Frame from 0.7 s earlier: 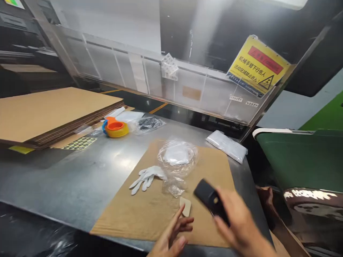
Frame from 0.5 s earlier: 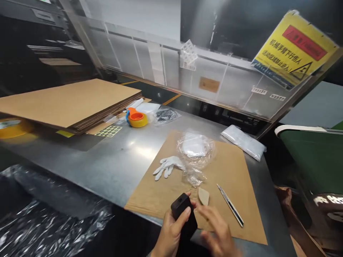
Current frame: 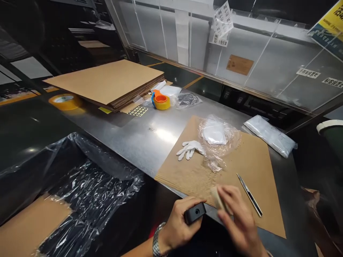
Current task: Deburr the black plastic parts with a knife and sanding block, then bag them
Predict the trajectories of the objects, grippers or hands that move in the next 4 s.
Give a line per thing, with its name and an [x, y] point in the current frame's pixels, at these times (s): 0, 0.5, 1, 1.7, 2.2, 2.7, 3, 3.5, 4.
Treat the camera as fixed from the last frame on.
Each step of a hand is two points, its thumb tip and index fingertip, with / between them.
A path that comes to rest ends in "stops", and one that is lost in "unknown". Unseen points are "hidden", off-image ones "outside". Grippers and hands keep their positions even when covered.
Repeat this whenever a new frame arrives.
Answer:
black plastic part: [195, 213] [194, 216] [189, 206] [191, 225] [192, 211] [192, 203] [191, 200] [198, 209] [207, 219]
beige sanding block: [218, 199] [204, 213] [207, 226] [199, 215] [207, 221] [226, 189] [227, 187] [228, 184] [228, 184]
utility knife: [250, 196] [250, 196] [250, 196] [250, 196] [250, 196] [250, 196] [250, 196] [249, 191] [227, 211]
left hand: [204, 215]/[209, 206] [209, 226]/[210, 224] [186, 179]/[199, 182] [192, 188]/[207, 191] [190, 178]/[200, 180] [188, 175]/[200, 178] [197, 181]/[195, 178] unknown
right hand: [216, 208]/[214, 188] [205, 232]/[199, 208] [209, 238]/[203, 217] [203, 223]/[191, 207] [208, 236]/[199, 219] [226, 197]/[223, 185] [226, 179]/[226, 173] [245, 185]/[246, 188] [214, 216]/[210, 206]

